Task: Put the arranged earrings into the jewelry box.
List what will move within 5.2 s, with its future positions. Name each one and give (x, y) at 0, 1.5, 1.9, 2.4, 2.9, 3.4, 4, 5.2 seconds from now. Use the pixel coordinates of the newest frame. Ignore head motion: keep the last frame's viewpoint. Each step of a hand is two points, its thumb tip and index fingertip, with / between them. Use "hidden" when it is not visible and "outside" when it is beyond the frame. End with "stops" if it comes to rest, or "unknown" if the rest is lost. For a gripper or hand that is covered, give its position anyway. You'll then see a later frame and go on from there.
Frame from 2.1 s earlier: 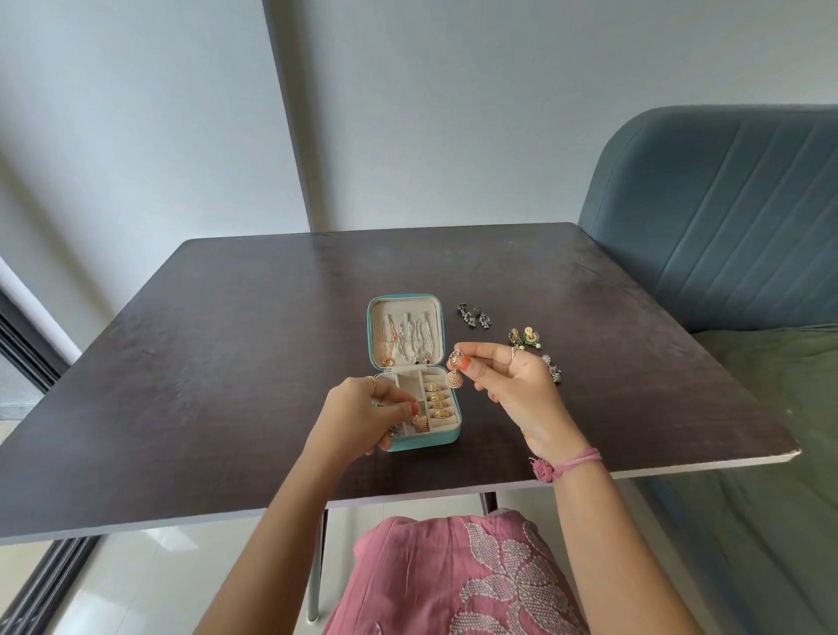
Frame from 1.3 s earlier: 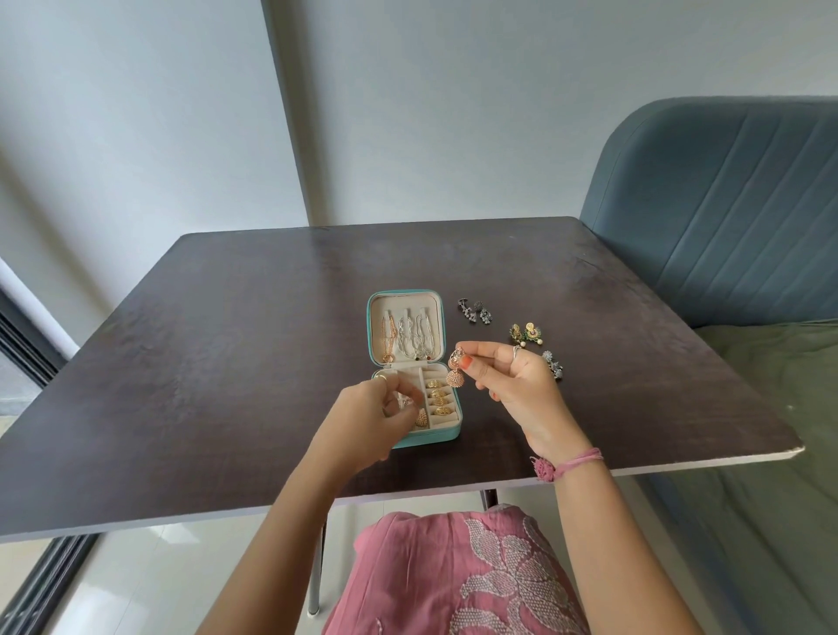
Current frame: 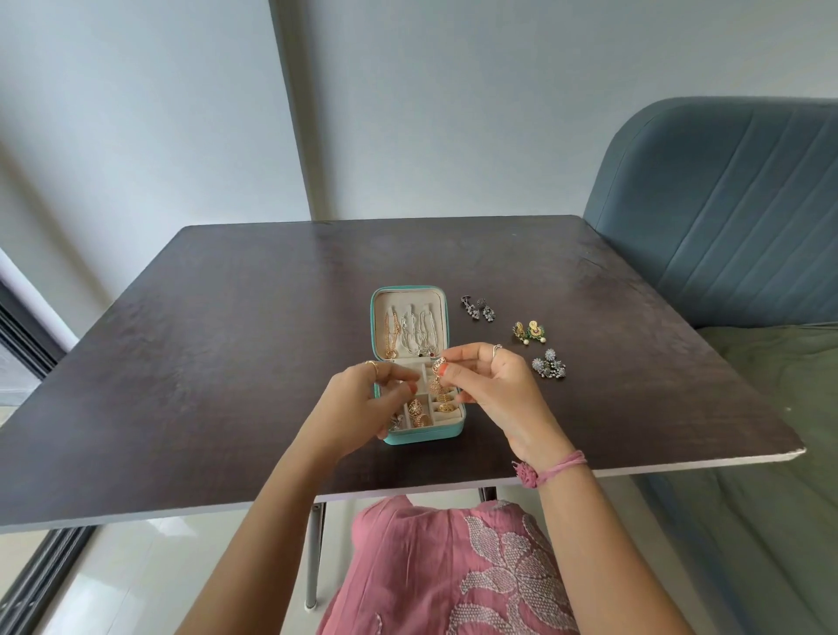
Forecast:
rose gold drop earring: (441, 376) (422, 410) stops
silver cluster earring: (541, 367) (541, 367) (541, 367) (541, 367) (541, 367) (541, 367) (545, 369) (463, 353)
silver cluster earring: (555, 364) (555, 364) (555, 364) (555, 364) (555, 364) (555, 364) (554, 366) (508, 329)
left hand: (409, 382)/(419, 375) (402, 395)/(421, 393) (399, 391)/(419, 390) (395, 373)/(410, 369) (457, 347)/(468, 344) (523, 354)/(521, 345) (537, 358)/(534, 357) (458, 321)/(467, 318)
right hand: (442, 369)/(443, 360) (428, 401)/(429, 406) (432, 403)/(434, 407) (443, 402)/(443, 403) (555, 352)/(554, 357) (561, 339)/(565, 348) (550, 348)/(550, 353) (516, 301)/(512, 297)

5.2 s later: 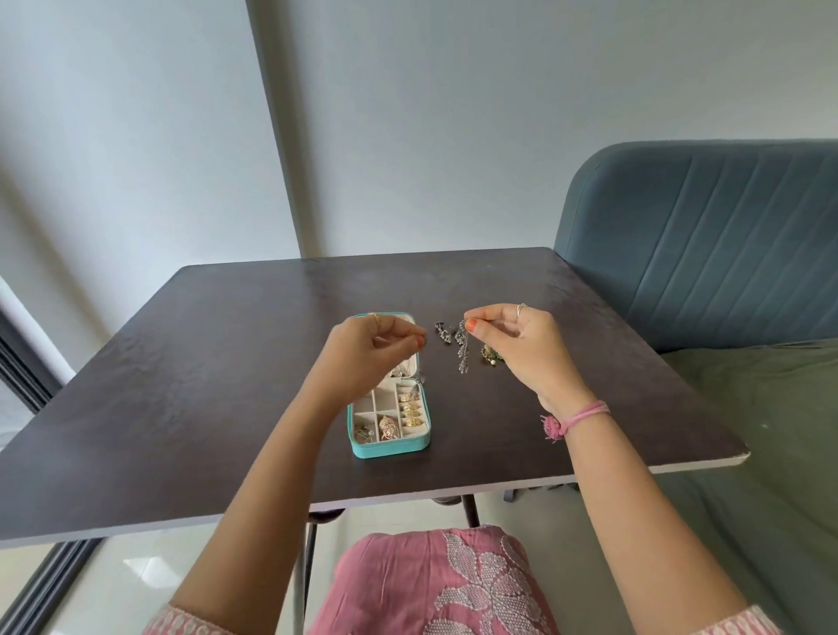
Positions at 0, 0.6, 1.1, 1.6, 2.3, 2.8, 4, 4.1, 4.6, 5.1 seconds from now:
silver cluster earring: (419, 368) (367, 389) (361, 392) (363, 401) stops
silver cluster earring: (462, 347) (412, 356) (400, 359) (386, 365) (360, 390) (364, 399) stops
left hand: (417, 340)/(424, 338) (358, 367)/(363, 360) (360, 370)/(362, 364) (358, 382)/(359, 380) (321, 387)/(326, 386) (318, 388)/(324, 386) (472, 335)/(481, 338) (475, 337)/(478, 335) (484, 346)/(481, 355) (491, 341)/(493, 337)
right hand: (469, 322)/(465, 318) (414, 328)/(411, 326) (399, 332)/(396, 328) (384, 338)/(379, 331) (358, 367)/(353, 363) (361, 376)/(358, 372) (511, 340)/(506, 334) (501, 344)/(500, 340) (498, 347)/(495, 349) (512, 348)/(512, 341)

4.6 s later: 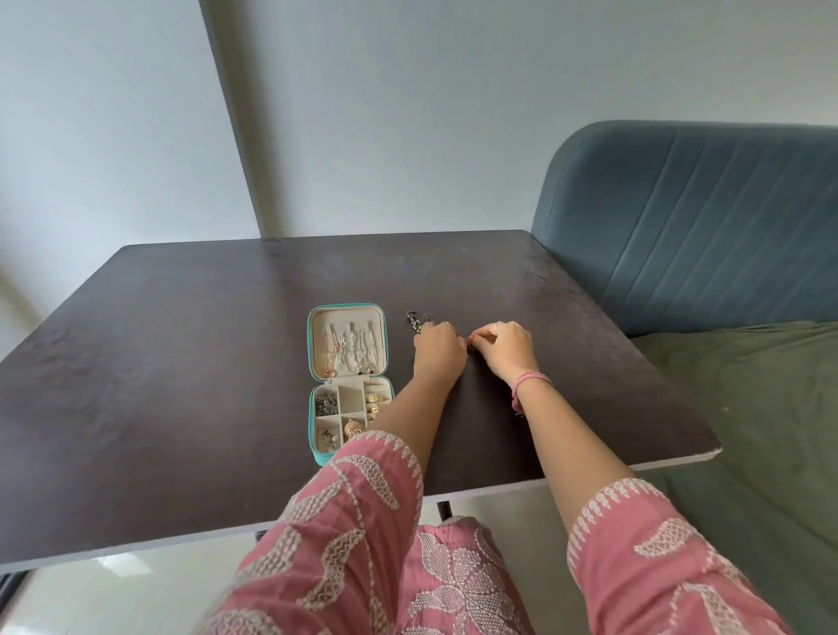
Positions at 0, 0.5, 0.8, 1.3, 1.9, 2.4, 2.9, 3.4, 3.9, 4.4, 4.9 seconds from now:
gold and green pearl earring: (466, 344) (470, 340) (451, 336) (362, 377) (354, 403) stops
gold and green pearl earring: (473, 343) (484, 347) (475, 355) (431, 368) (433, 371) (395, 380) (349, 398) stops
left hand: (458, 338)/(455, 346) (465, 333)/(468, 329) (451, 325)/(448, 319) (359, 375)/(357, 362) (346, 389)/(350, 391) (343, 379)/(342, 379) (290, 367)/(295, 373) (291, 367)/(296, 372) (297, 357)/(299, 362) (361, 313)/(358, 320) (400, 280)/(408, 289)
right hand: (472, 338)/(469, 339) (488, 341)/(487, 333) (482, 346)/(485, 336) (438, 364)/(438, 350) (441, 368)/(443, 353) (403, 372)/(398, 361) (348, 392)/(345, 383) (356, 387)/(351, 380) (351, 382)/(350, 376) (443, 318)/(440, 315) (446, 306)/(443, 308)

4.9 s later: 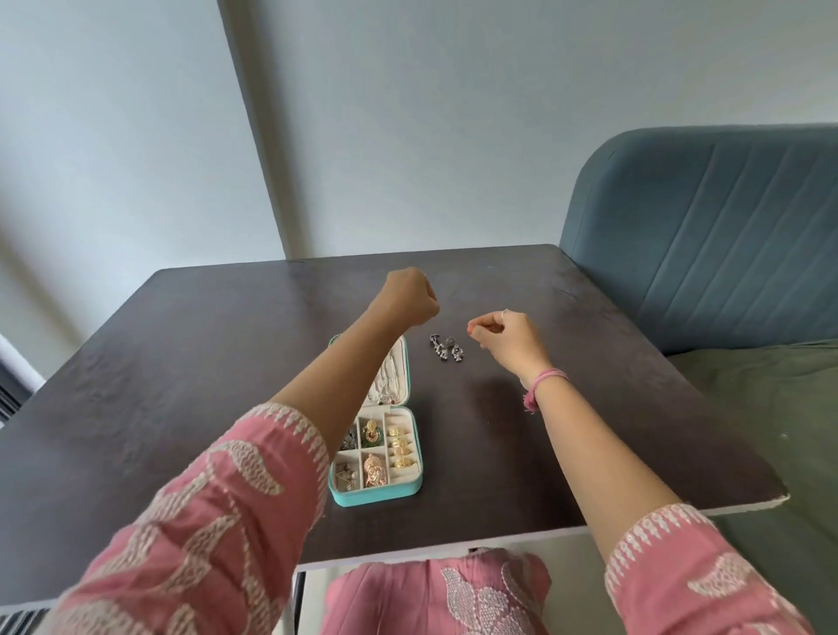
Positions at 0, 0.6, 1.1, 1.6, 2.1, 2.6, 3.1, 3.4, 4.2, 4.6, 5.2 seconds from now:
silver chain dangle earring: (439, 347) (438, 346) (439, 345) (441, 347) (440, 347) (437, 325) (445, 323) (465, 324) (472, 328) (441, 338) (372, 375)
silver chain dangle earring: (454, 351) (457, 350) (457, 348) (459, 348) (461, 345) (468, 342) (471, 346) (479, 351) (480, 334) (470, 342) (397, 365)
left hand: (421, 303)/(430, 312) (433, 324)/(431, 342) (426, 324)/(432, 333) (452, 324)/(443, 335) (443, 327)/(441, 333) (444, 307)/(438, 310) (438, 305)/(445, 310) (444, 310)/(454, 311) (452, 305)/(464, 307) (429, 315)/(439, 308) (365, 356)/(370, 347)
right hand: (470, 328)/(467, 331) (456, 338)/(449, 334) (459, 337)/(457, 335) (467, 334)/(462, 332) (471, 330)/(468, 328) (477, 324)/(476, 321) (480, 333)/(478, 330) (488, 337)/(485, 332) (484, 311)/(479, 298) (474, 315)/(467, 306) (440, 316)/(395, 340)

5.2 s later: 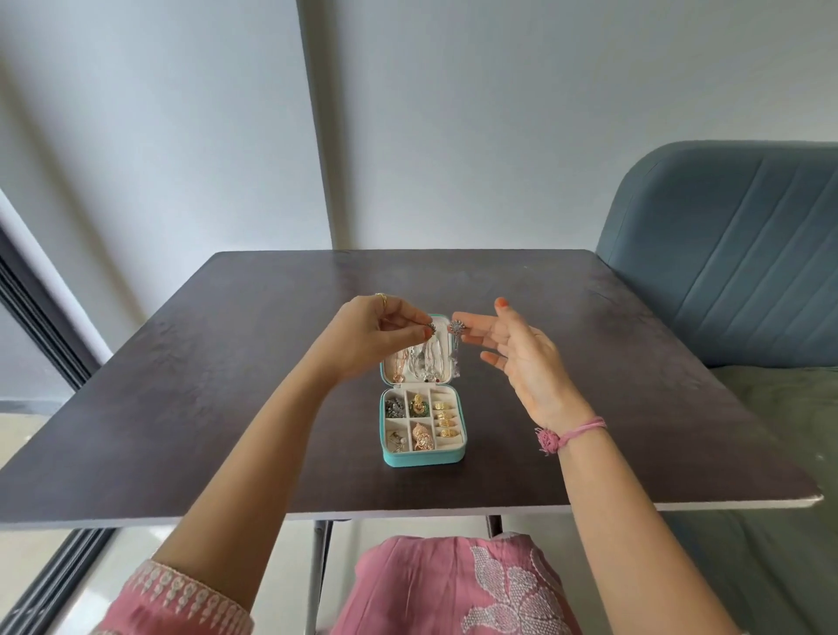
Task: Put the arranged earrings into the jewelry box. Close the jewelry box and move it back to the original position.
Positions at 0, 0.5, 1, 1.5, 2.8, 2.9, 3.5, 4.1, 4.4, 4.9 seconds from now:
silver chain dangle earring: (431, 351) (387, 386) (400, 423) (396, 438) stops
silver chain dangle earring: (454, 343) (415, 362) (413, 373) (404, 384) (398, 432) (396, 433) (400, 439) stops
left hand: (425, 333)/(430, 326) (394, 364)/(402, 357) (397, 402)/(405, 395) (394, 418)/(401, 413) (353, 405)/(361, 400) (352, 404)/(360, 399) (352, 402)/(358, 397) (363, 357)/(383, 358) (358, 359)/(385, 355) (356, 353)/(386, 353)
right hand: (497, 301)/(454, 320) (453, 322)/(419, 338) (448, 336)/(413, 349) (433, 341)/(400, 359) (394, 419)/(388, 418) (392, 416)/(386, 417) (433, 385)/(423, 378) (468, 355)/(452, 346) (472, 354)/(457, 343) (494, 351)/(464, 344)

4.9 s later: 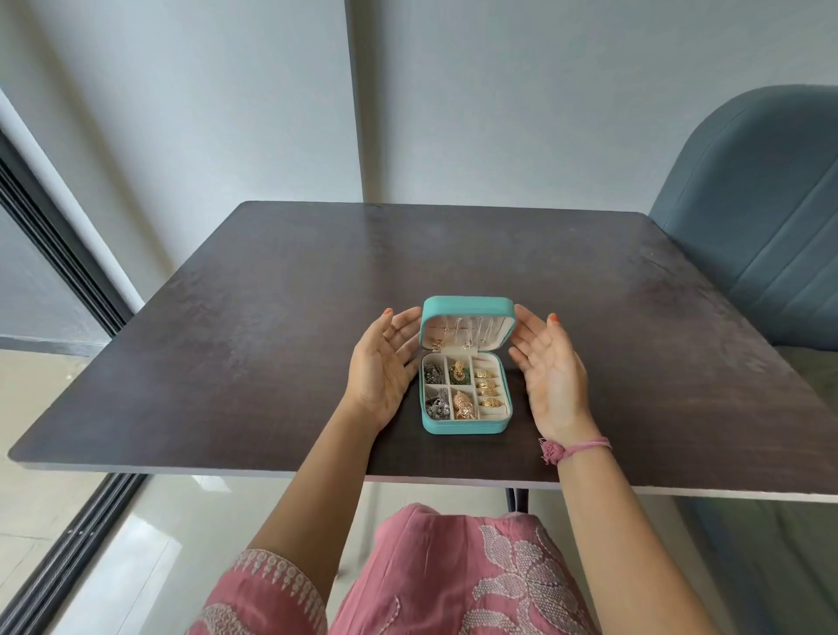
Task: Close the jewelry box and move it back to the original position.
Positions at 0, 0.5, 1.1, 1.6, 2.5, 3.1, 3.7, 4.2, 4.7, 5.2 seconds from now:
turquoise jewelry box: (466, 364) (468, 384) stops
left hand: (395, 313)/(426, 314) (406, 319)/(428, 319) (413, 362)/(445, 337) (426, 360)/(443, 352) (404, 352)/(415, 356) (430, 437)/(435, 435) (455, 379)/(445, 341) (450, 377)/(442, 336) (450, 379)/(434, 334) (451, 379)/(435, 332)
right hand: (544, 318)/(510, 308) (536, 319)/(506, 314) (455, 435)/(481, 334) (456, 434)/(480, 336) (454, 429)/(480, 338) (454, 430)/(482, 338) (475, 429)/(493, 435) (445, 433)/(452, 446) (529, 408)/(528, 418) (494, 344)/(488, 346)

